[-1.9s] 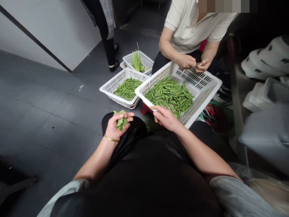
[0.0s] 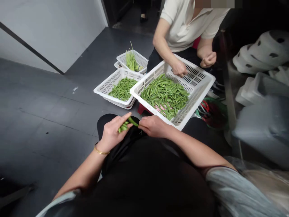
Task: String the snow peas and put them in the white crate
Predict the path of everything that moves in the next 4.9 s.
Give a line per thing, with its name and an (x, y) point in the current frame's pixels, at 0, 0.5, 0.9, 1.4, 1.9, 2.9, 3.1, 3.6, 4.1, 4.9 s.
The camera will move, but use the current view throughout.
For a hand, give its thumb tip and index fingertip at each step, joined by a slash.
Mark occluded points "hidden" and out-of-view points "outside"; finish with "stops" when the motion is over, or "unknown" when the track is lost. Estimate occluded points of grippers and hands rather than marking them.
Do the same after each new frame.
bunch of green snow peas: (126, 125) (134, 134) (136, 138) (131, 140) (130, 126) (116, 117) (114, 117) (122, 118) (138, 118) (129, 125)
handful of green snow peas: hidden hidden hidden hidden hidden hidden (169, 111) (169, 104) (163, 111) (160, 139)
left hand: (132, 124)/(132, 115) (136, 137)/(141, 135) (141, 138)/(139, 139) (140, 140)/(140, 141) (133, 118)/(132, 125) (123, 114)/(124, 115) (122, 113)/(121, 115) (132, 116)/(128, 118) (148, 116)/(148, 117) (134, 117)/(137, 123)
right hand: (138, 128)/(142, 130) (143, 132)/(147, 135) (143, 134)/(148, 136) (141, 134)/(149, 139) (139, 119)/(143, 127) (166, 118)/(168, 112) (165, 114)/(167, 110) (169, 97)/(171, 98) (162, 110)/(161, 109) (160, 137)/(156, 138)

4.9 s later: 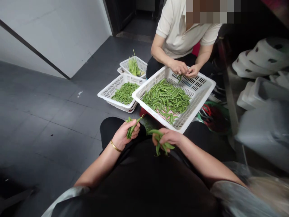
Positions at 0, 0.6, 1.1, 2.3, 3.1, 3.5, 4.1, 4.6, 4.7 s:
bunch of green snow peas: (131, 128) (129, 128) (128, 126) (139, 140) (126, 126) (129, 126) (130, 131) (124, 125) (117, 125)
handful of green snow peas: (161, 142) (159, 154) (150, 128) (149, 138) (152, 128) (142, 126) (149, 125) (160, 121) (168, 117)
left hand: (136, 120)/(138, 126) (133, 122)/(137, 126) (136, 121)/(137, 120) (142, 140)/(143, 137) (137, 124)/(137, 118) (140, 122)/(136, 118) (141, 131)/(140, 130) (133, 120)/(131, 122) (128, 119)/(126, 120)
right hand: (161, 140)/(157, 142) (160, 156)/(159, 152) (147, 128)/(146, 129) (150, 137)/(150, 139) (144, 130)/(140, 131) (142, 126)/(141, 123) (142, 127)/(142, 127) (156, 121)/(154, 122) (161, 117)/(159, 118)

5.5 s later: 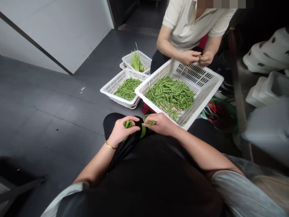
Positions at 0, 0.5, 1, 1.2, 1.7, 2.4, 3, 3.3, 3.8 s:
bunch of green snow peas: (128, 126) (115, 121) (133, 123) (134, 127) (129, 124) (132, 131) (136, 133) (117, 118) hidden
handful of green snow peas: (151, 122) (158, 122) (149, 121) (148, 123) (159, 122) (169, 112) (153, 128) (165, 120) (154, 124)
left hand: (142, 130)/(141, 123) (120, 114)/(120, 118) (144, 121)/(142, 118) (146, 122)/(145, 123) (138, 118)/(135, 122) (140, 132)/(139, 133) (146, 138)/(145, 135) (124, 111)/(124, 111) unknown
right hand: (142, 124)/(145, 127) (157, 125)/(153, 116) (145, 118)/(141, 114) (143, 120)/(140, 113) (151, 120)/(150, 119) (159, 113)/(159, 113) (145, 130)/(152, 134) (155, 122)/(156, 124) (152, 125)/(146, 121)

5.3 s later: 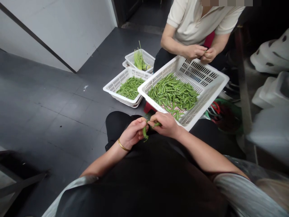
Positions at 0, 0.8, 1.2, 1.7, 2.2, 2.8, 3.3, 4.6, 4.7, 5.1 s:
handful of green snow peas: (156, 124) (152, 122) (161, 116) (153, 125) hidden hidden hidden hidden hidden hidden
small bunch of green snow peas: (145, 133) (146, 124) (121, 117) (144, 120) (144, 126) (142, 127) (139, 123) (126, 108) (128, 107) (126, 110)
left hand: (146, 122)/(145, 124) (149, 128)/(147, 126) (126, 115)/(125, 115) (152, 122)/(148, 125) (148, 128)/(146, 130) (147, 131)/(143, 134) (142, 115)/(144, 122) (132, 109)/(132, 111) (134, 108)/(133, 110) (133, 111)/(132, 113)
right hand: (151, 122)/(154, 124) (148, 119)/(146, 123) (155, 116)/(154, 113) (150, 112)/(142, 108) (150, 132)/(152, 137) (148, 128)/(151, 130) (150, 119)/(150, 126) (146, 99)/(153, 94) (147, 99)/(152, 93) (147, 98)/(151, 96)

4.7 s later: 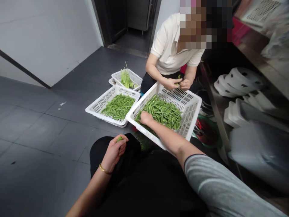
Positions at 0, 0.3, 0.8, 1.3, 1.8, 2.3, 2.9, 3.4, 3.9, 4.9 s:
small bunch of green snow peas: (120, 139) (118, 142) (120, 145) (144, 130) (165, 124) (130, 148) (127, 158) (135, 157) (137, 171) (135, 161)
handful of green snow peas: hidden (140, 119) (159, 119) (167, 114) (168, 111) (171, 141) (158, 158) (157, 157) (156, 165) (155, 157)
left hand: (127, 140)/(126, 142) (126, 143)/(125, 144) (128, 145)/(126, 146) (158, 129)/(153, 130) (172, 126)/(172, 123) (134, 143)/(134, 142) (132, 151)/(132, 150) (141, 153)/(142, 152) (146, 167)/(147, 169) (147, 160)/(148, 156)
right hand: (138, 122)/(143, 115) (138, 120)/(142, 117) (154, 109)/(153, 110) (163, 110)/(164, 109) (166, 106)/(167, 105) (164, 143)/(164, 139) (148, 162)/(151, 157) (147, 162)/(150, 157) (153, 167)/(148, 167) (149, 164)/(147, 160)

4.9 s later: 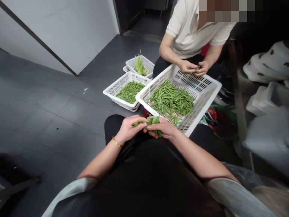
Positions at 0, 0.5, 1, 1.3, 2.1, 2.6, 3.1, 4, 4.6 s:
small bunch of green snow peas: (137, 124) (130, 118) (136, 129) (136, 130) (131, 121) (134, 122) (130, 121) (135, 130) (125, 121)
handful of green snow peas: (154, 124) (155, 127) (171, 113) (152, 132) (155, 126) (154, 127) (159, 123) (151, 130) (163, 120)
left hand: (147, 125)/(148, 122) (138, 116)/(135, 119) (143, 127)/(145, 129) (146, 131)/(145, 133) (143, 123)/(142, 121) (144, 122)/(144, 120) (140, 119)/(138, 118) (141, 129)/(144, 125) (134, 122)/(134, 120)
right hand: (148, 127)/(147, 126) (150, 126)/(148, 127) (161, 115)/(161, 115) (149, 130)/(148, 132) (149, 130)/(148, 124) (148, 129)/(145, 123) (151, 123)/(151, 124) (150, 129)/(145, 122) (155, 121)/(157, 123)

